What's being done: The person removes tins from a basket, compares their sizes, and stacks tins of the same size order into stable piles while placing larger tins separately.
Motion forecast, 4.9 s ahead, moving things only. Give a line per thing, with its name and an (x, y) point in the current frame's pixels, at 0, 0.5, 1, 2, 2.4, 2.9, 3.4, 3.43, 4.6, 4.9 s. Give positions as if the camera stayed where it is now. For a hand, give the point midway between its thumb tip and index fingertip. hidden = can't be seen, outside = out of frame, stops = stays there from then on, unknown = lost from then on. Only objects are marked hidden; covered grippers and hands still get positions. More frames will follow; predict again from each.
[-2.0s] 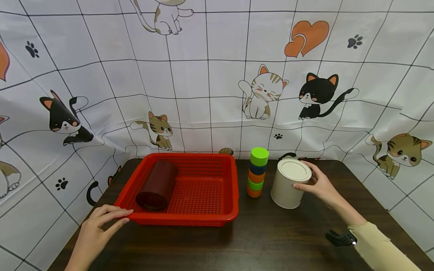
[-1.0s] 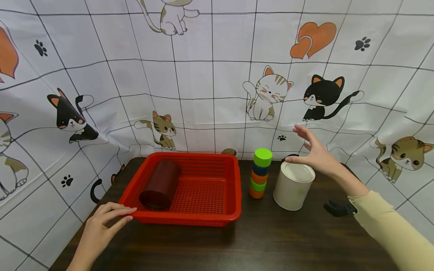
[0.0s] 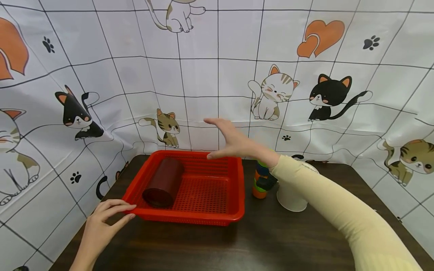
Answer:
dark maroon tin: (164, 183) (164, 183) (164, 183) (164, 184) (167, 184) (167, 183) (167, 184) (167, 184) (168, 171) (170, 163)
right hand: (203, 138) (171, 157) (158, 176) (156, 197) (159, 196) (157, 195) (156, 190) (156, 190) (161, 168) (163, 157)

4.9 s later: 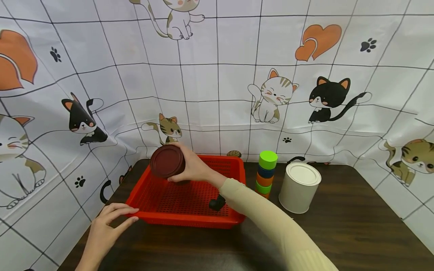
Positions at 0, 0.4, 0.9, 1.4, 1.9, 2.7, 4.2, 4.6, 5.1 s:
dark maroon tin: (173, 166) (181, 155) (205, 153) (241, 169) (275, 185) (330, 196) (340, 187) (338, 188) (336, 189)
right hand: (166, 160) (178, 148) (204, 144) (241, 157) (279, 171) (335, 181) (344, 171) (341, 173) (342, 176)

